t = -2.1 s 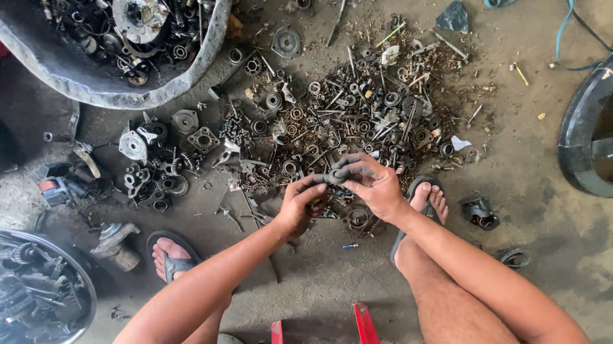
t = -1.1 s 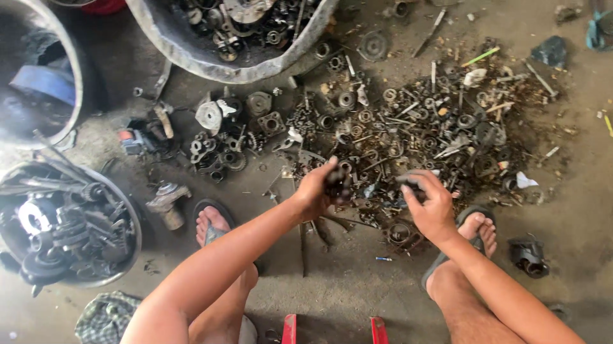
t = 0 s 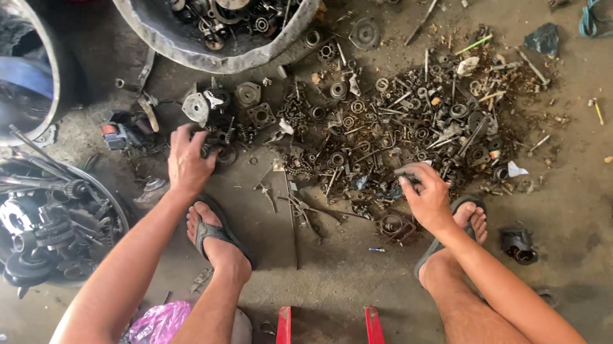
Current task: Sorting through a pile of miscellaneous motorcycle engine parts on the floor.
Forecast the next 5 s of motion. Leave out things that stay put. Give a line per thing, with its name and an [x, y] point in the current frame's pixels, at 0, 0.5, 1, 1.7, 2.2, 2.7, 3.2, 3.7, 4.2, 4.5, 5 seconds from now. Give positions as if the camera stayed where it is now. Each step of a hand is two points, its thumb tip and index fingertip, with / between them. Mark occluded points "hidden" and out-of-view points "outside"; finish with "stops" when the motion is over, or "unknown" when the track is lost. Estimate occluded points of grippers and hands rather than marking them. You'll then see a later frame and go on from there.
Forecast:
small metal ring: hidden hidden hidden hidden hidden [313, 174] [326, 186] [340, 199] [334, 202] [256, 167] [246, 162]
left hand: [219, 152]/[208, 136] [309, 172]/[317, 166] [315, 175]/[320, 175] [308, 205]/[310, 203] [321, 167]/[324, 166] [320, 187]/[316, 172] [318, 169]/[323, 164] [347, 210]/[338, 204] [346, 211]/[342, 199] [262, 172]/[260, 163] [258, 181]/[254, 167]
right hand: [397, 180]/[400, 173] [371, 213]/[365, 205] [384, 216]/[379, 199] [355, 182]/[331, 168] [394, 178]/[397, 162] [383, 189]/[384, 179] [379, 198]/[377, 182] [356, 205]/[349, 195] [364, 193]/[364, 189] [375, 190]/[375, 185] [380, 192]/[377, 184]

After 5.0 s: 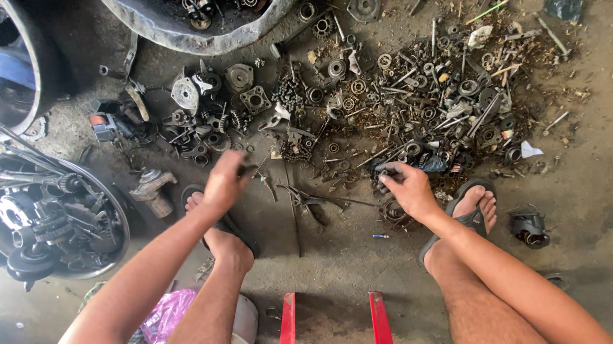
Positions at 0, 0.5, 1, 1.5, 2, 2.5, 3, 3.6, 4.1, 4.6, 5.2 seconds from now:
long thin metal rod: [293, 207] [293, 207] [293, 207] [293, 207] [293, 207] [293, 207] [293, 207] [293, 207] [271, 206] [273, 170] [239, 157]
short timing chain: [299, 146] [309, 162] [326, 189] [325, 183] [325, 183] [325, 183] [325, 183] [325, 183] [325, 183] hidden hidden
left hand: [255, 171]/[249, 157] [304, 178]/[306, 174] [311, 179]/[320, 168] [311, 166]/[315, 158] [320, 168]/[316, 154] [318, 169]/[316, 157] [244, 153]/[247, 145] [291, 175]/[280, 174] [281, 162]/[282, 157] [338, 158]/[340, 143] [324, 166]/[317, 151]
right hand: [382, 178]/[379, 169] [377, 181]/[377, 170] [377, 179]/[378, 168] [377, 174]/[374, 166] [383, 169]/[379, 161] [382, 163]/[382, 153] [386, 168]/[386, 159] [390, 174]/[389, 164] [401, 184]/[399, 174] [359, 201]/[354, 201] [347, 198]/[346, 183]

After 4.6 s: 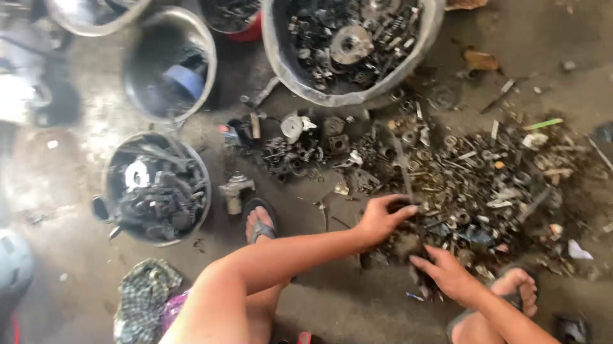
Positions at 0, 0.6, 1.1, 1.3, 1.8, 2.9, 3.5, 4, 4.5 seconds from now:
long thin metal rod: [408, 182] [378, 171] hidden hidden hidden hidden hidden hidden hidden
bundle of dark chain and curved guide strips: [399, 143] [399, 143] [399, 143] [399, 143] [399, 143] [399, 143] [399, 143] [380, 156] [510, 171]
left hand: [412, 212]/[414, 202] [395, 217]/[390, 204] [155, 17]/[160, 19] [253, 69]/[248, 72] [361, 174]/[363, 172] [353, 180]/[361, 164] [373, 200]/[381, 199] [357, 182]/[365, 177] [417, 173]/[424, 155]
right hand: [416, 261]/[409, 261] [406, 253]/[406, 241] [434, 246]/[429, 240] [436, 255]/[425, 250] [436, 251]/[435, 245] [446, 242]/[447, 230] [447, 239]/[444, 223] [442, 237]/[442, 222] [419, 231]/[418, 221]

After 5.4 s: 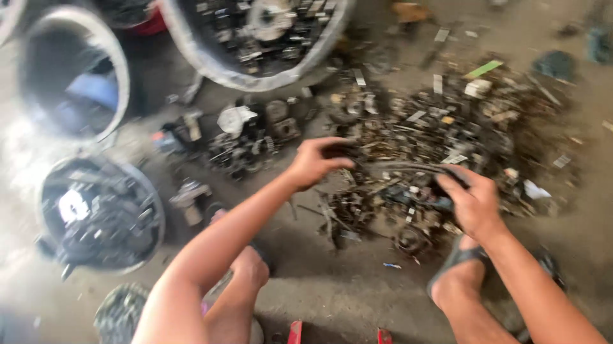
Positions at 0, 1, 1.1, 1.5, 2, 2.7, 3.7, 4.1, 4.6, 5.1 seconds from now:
bundle of dark chain and curved guide strips: [378, 164] [91, 164] [94, 163] hidden hidden hidden hidden hidden hidden hidden
bunch of small ball bearings: hidden hidden hidden hidden [372, 125] [372, 125] [372, 125] [368, 127] [363, 124] [398, 188]
crumpled dark blue wrapper: [415, 184] [415, 184] [415, 184] [415, 184] [415, 184] [417, 181] [428, 188] [437, 194] [438, 201] hidden
left hand: [354, 166]/[349, 142] [94, 201]/[94, 193] [96, 198]/[94, 188] [256, 153]/[268, 137] [357, 158]/[367, 152] [364, 208]/[366, 195] [353, 151]/[361, 140] [370, 133]/[369, 121] [366, 133]/[366, 118] [411, 198]/[415, 171]
right hand: [440, 181]/[441, 172] [444, 204]/[438, 198] [442, 204]/[438, 198] [426, 203]/[427, 195] [426, 210]/[425, 200] [423, 204]/[413, 182] [424, 204]/[426, 192] [431, 205]/[431, 194] [437, 209]/[438, 198] [418, 189]/[422, 180]

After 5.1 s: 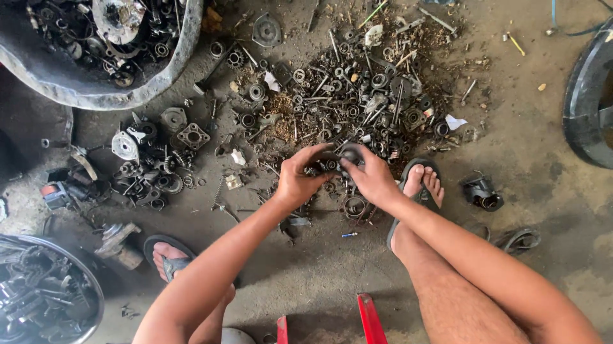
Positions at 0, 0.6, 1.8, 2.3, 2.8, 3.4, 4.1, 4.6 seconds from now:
flat toothed sprocket: [400, 88] [400, 88] [400, 88] [400, 88] [400, 88] [400, 88] [403, 80] [411, 77]
bunch of small ball bearings: [326, 165] [344, 177] [343, 190] [209, 111] hidden hidden hidden hidden
handful of bearings and bolts: hidden hidden hidden hidden hidden [349, 146] [348, 104] [322, 127]
left hand: [338, 174]/[333, 146] [348, 184]/[347, 167] [351, 194]/[353, 177] [218, 117]/[197, 97] [125, 109]/[119, 98] [347, 159]/[344, 143] [340, 124]/[338, 108] [315, 123]/[319, 128]
right hand: [343, 162]/[346, 149] [352, 178]/[347, 172] [354, 190]/[349, 183] [388, 171]/[384, 168] [383, 171]/[381, 169] [367, 171]/[368, 166] [389, 118]/[386, 102] [368, 110]/[367, 110]

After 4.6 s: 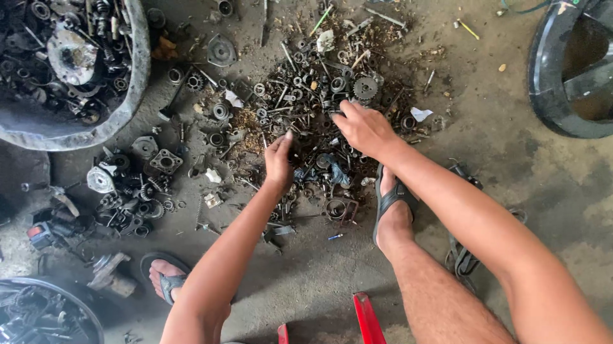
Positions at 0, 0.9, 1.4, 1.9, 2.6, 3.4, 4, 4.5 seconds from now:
flat toothed sprocket: [365, 89] [365, 89] [365, 89] [365, 89] [390, 94] [314, 193] stops
handful of bearings and bolts: [290, 148] [298, 165] [304, 170] [304, 178] [164, 213] [140, 222] stops
left hand: [290, 137]/[295, 141] [307, 155]/[312, 160] [311, 160]/[314, 169] [314, 160]/[316, 165] [173, 227]/[175, 223] [309, 179]/[316, 171] [307, 188]/[315, 177] [306, 189]/[313, 177]
right hand: [342, 118]/[341, 117] [360, 111]/[360, 103] [349, 122]/[350, 117] [337, 159]/[339, 147] [396, 100]/[405, 92] [349, 183]/[347, 176] [344, 192]/[341, 176] [342, 194]/[347, 172]

